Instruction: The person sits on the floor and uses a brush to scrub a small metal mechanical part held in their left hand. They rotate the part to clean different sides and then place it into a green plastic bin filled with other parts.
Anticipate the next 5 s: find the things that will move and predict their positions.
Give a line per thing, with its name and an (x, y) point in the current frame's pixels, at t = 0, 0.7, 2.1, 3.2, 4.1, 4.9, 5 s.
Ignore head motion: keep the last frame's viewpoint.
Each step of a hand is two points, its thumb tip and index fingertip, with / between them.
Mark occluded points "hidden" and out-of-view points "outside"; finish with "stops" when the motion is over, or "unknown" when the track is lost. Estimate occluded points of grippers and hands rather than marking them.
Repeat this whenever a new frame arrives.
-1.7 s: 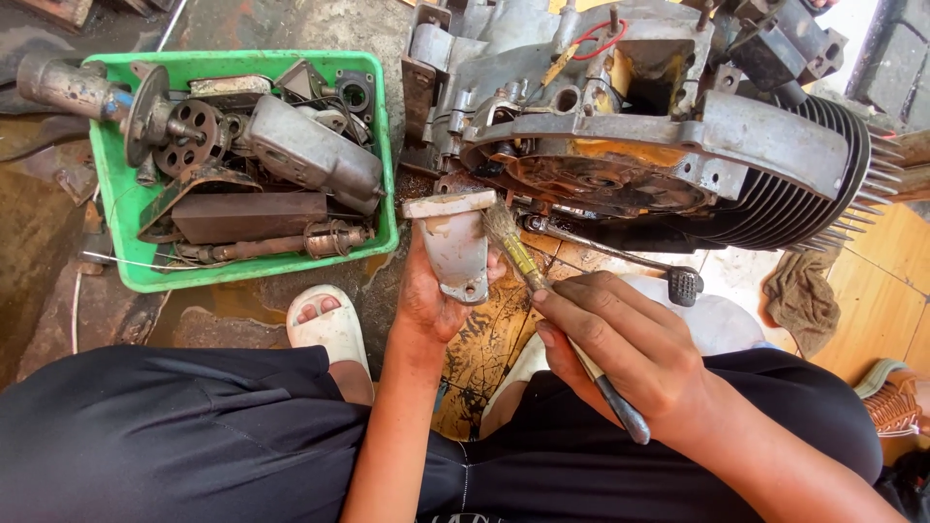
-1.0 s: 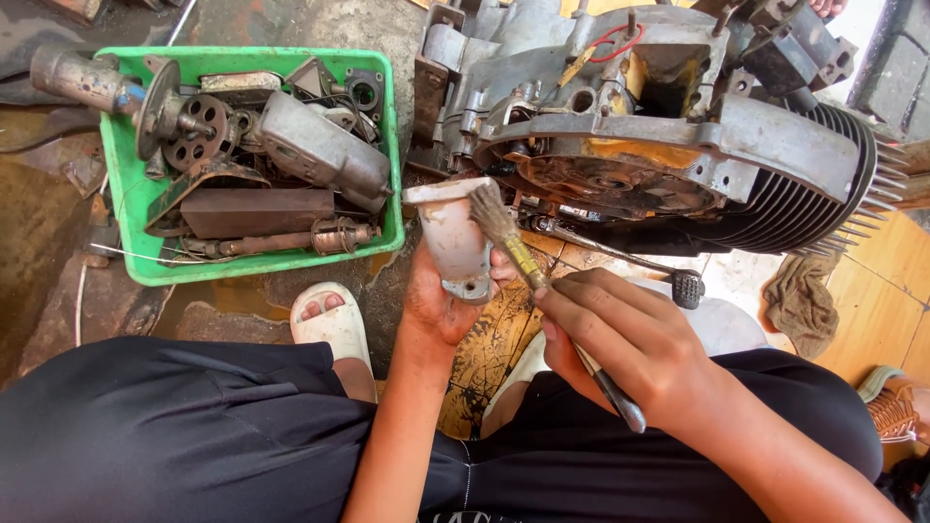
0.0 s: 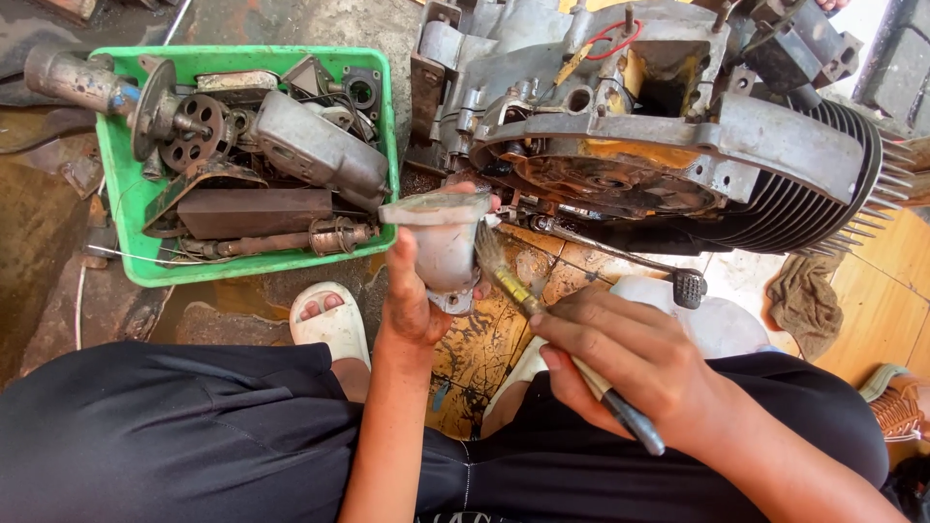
small gray metal intake manifold with square flange: (442, 245) (435, 245) (461, 272) (492, 293) (495, 280) (515, 268) (514, 268)
paintbrush with black-tipped wooden handle: (559, 337) (577, 351) (633, 307) (651, 295) (677, 301) (622, 313) (615, 320)
left hand: (403, 233)/(472, 191) (380, 233)/(461, 188) (442, 296)/(490, 231) (490, 354)/(532, 212) (498, 351)/(521, 244) (541, 308)/(530, 242) (542, 306)/(530, 243)
right hand: (546, 351)/(534, 326) (563, 352)/(546, 342) (624, 287)/(607, 292) (627, 272)/(607, 297) (657, 274)/(631, 289) (598, 326)/(594, 290) (586, 327)/(586, 302)

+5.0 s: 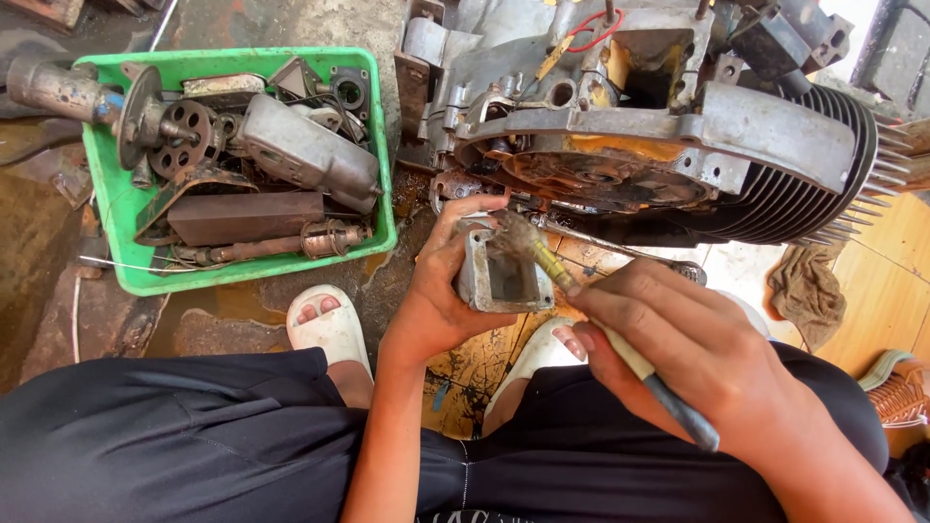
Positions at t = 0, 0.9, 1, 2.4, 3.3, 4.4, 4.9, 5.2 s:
small gray metal intake manifold with square flange: (503, 269) (517, 264) (520, 266) (508, 264) (510, 258) (496, 261) (497, 256) (492, 249)
paintbrush with black-tipped wooden handle: (602, 323) (610, 346) (613, 315) (615, 294) (636, 278) (564, 321) (556, 326) (577, 330)
left hand: (533, 307)/(518, 243) (543, 295)/(525, 243) (543, 297)/(529, 246) (531, 305)/(517, 251) (534, 290)/(517, 234) (514, 260)/(485, 230) (484, 252)/(488, 227) (481, 258)/(480, 221)
right hand: (573, 330)/(572, 305) (586, 347)/(593, 341) (580, 320)/(577, 297) (592, 303)/(577, 292) (611, 276)/(605, 273) (533, 327)/(521, 300) (530, 331)/(521, 313) (554, 325)/(559, 322)

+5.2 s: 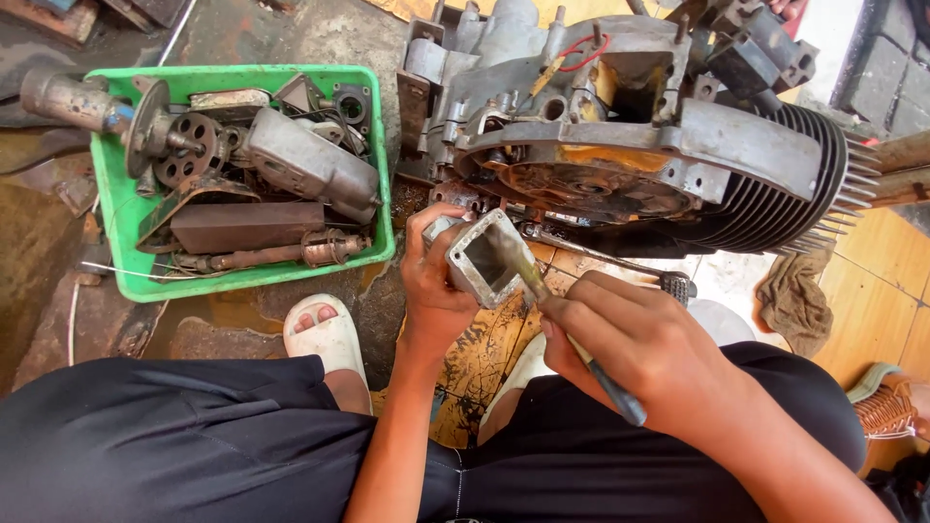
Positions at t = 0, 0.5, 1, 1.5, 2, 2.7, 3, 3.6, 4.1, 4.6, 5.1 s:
small gray metal intake manifold with square flange: (487, 256) (493, 256) (483, 253) (474, 260) (462, 263) (475, 263) (489, 266) (484, 266) (458, 261) (477, 266) (467, 257)
paintbrush with black-tipped wooden handle: (567, 327) (551, 297) (566, 315) (542, 312) (511, 318) (529, 301) (547, 304) (524, 301) (525, 287) (508, 298) (526, 304)
left hand: (475, 264)/(475, 228) (497, 257)/(484, 231) (498, 250)/(470, 228) (490, 248)/(470, 231) (487, 249)/(458, 230) (516, 270)/(463, 212) (528, 274)/(490, 230) (526, 283)/(484, 218) (505, 276)/(462, 218) (501, 262)/(485, 243) (508, 273)/(474, 233)
right hand: (545, 322)/(550, 320) (532, 309)/(518, 285) (542, 319)/(546, 310) (517, 324)/(514, 294) (486, 327)/(480, 295) (510, 315)/(496, 283) (526, 314)/(500, 290) (504, 328)/(495, 300) (518, 278)/(517, 295) (487, 306)/(492, 292) (505, 319)/(499, 310)

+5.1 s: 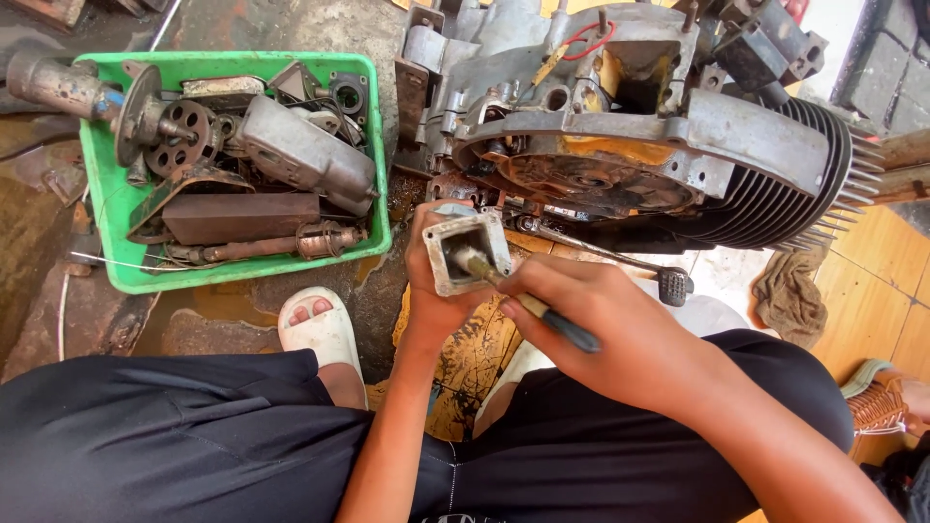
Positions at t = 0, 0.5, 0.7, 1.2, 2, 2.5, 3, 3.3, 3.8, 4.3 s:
small gray metal intake manifold with square flange: (466, 250) (495, 258) (491, 258) (497, 257) (495, 262) (492, 261) (467, 248) (466, 251) (453, 246) (464, 254)
paintbrush with black-tipped wooden handle: (526, 298) (555, 313) (541, 292) (588, 284) (616, 272) (598, 275) (565, 287) (568, 295) (596, 292) (556, 276)
left hand: (508, 266)/(474, 225) (525, 280)/(503, 231) (523, 280)/(493, 233) (530, 280)/(497, 231) (528, 282)/(495, 225) (522, 271)/(491, 228) (509, 276)/(476, 221) (508, 286)/(480, 223) (494, 279)/(460, 213) (506, 282)/(473, 224)
right hand: (504, 313)/(499, 304) (534, 297)/(557, 315) (520, 299)/(523, 295) (560, 282)/(566, 283) (595, 263)/(598, 268) (578, 269)/(587, 285) (560, 317)/(533, 294) (577, 325)/(550, 313) (607, 315)/(586, 314) (556, 300)/(540, 270)

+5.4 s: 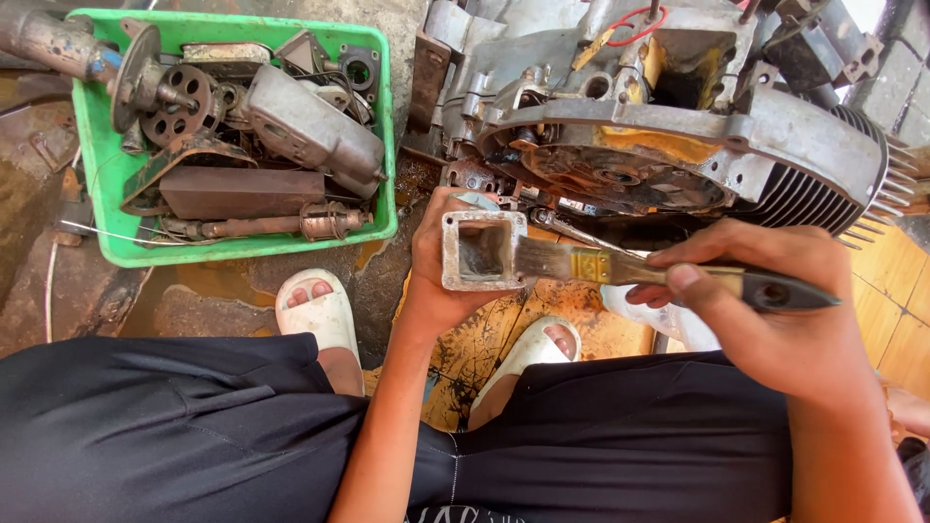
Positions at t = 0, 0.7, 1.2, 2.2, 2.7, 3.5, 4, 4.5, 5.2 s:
small gray metal intake manifold with square flange: (482, 247) (479, 257) (478, 249) (514, 263) (515, 260) (501, 258) (506, 264) (514, 259) (526, 269)
paintbrush with black-tipped wooden handle: (671, 276) (598, 267) (643, 252) (580, 320) (604, 318) (546, 318) (558, 321) (612, 313) (586, 323)
left hand: (524, 282)/(501, 216) (518, 297)/(494, 230) (520, 283)/(491, 206) (521, 259)/(513, 224) (544, 275)/(512, 222) (518, 244)/(500, 225) (532, 255)/(507, 232) (543, 273)/(515, 232) (561, 302)/(546, 254)
right hand: (672, 265)/(655, 274) (621, 247)/(615, 267) (671, 268)/(648, 244) (559, 332)/(551, 299) (584, 331)/(575, 315) (537, 340)/(517, 297) (540, 335)/(535, 310) (585, 318)/(580, 299) (559, 326)/(570, 325)

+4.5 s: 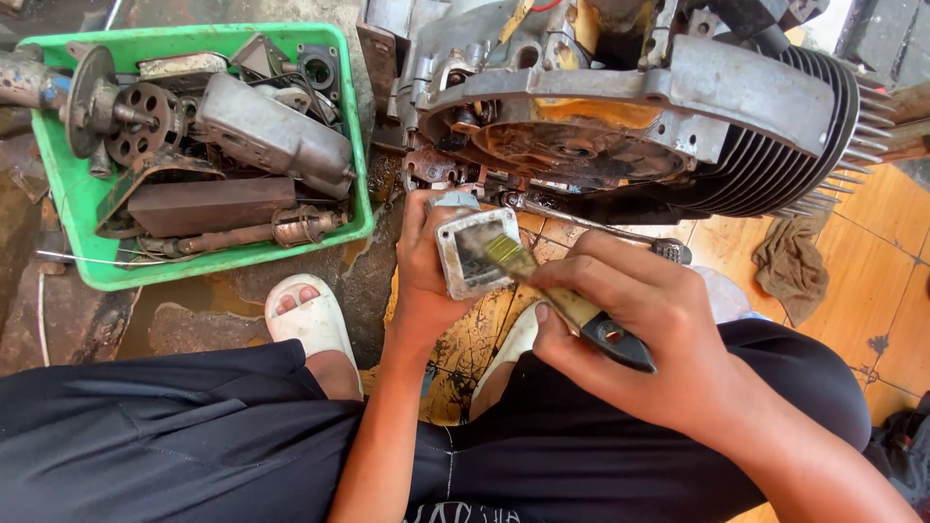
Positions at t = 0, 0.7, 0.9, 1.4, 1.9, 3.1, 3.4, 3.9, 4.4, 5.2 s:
small gray metal intake manifold with square flange: (478, 250) (490, 259) (492, 257) (493, 256) (486, 248) (451, 235) (448, 233) (453, 234) (481, 248) (479, 248)
paintbrush with black-tipped wooden handle: (561, 299) (541, 311) (543, 292) (521, 301) (534, 304) (625, 286) (620, 291) (619, 291) (573, 260) (575, 264)
left hand: (509, 262)/(477, 222) (528, 290)/(509, 242) (529, 293)/(509, 227) (505, 265)/(505, 233) (514, 271)/(496, 239) (496, 272)/(466, 194) (494, 272)/(459, 183) (504, 272)/(467, 186) (511, 292)/(492, 203) (511, 297)/(498, 219)
right hand: (534, 306)/(528, 286) (513, 316)/(526, 314) (521, 299)/(529, 282) (497, 316)/(491, 275) (514, 306)/(518, 290) (601, 286)/(583, 281) (599, 292)/(586, 286) (595, 292)/(582, 288) (552, 256)/(545, 257) (550, 263)/(542, 261)

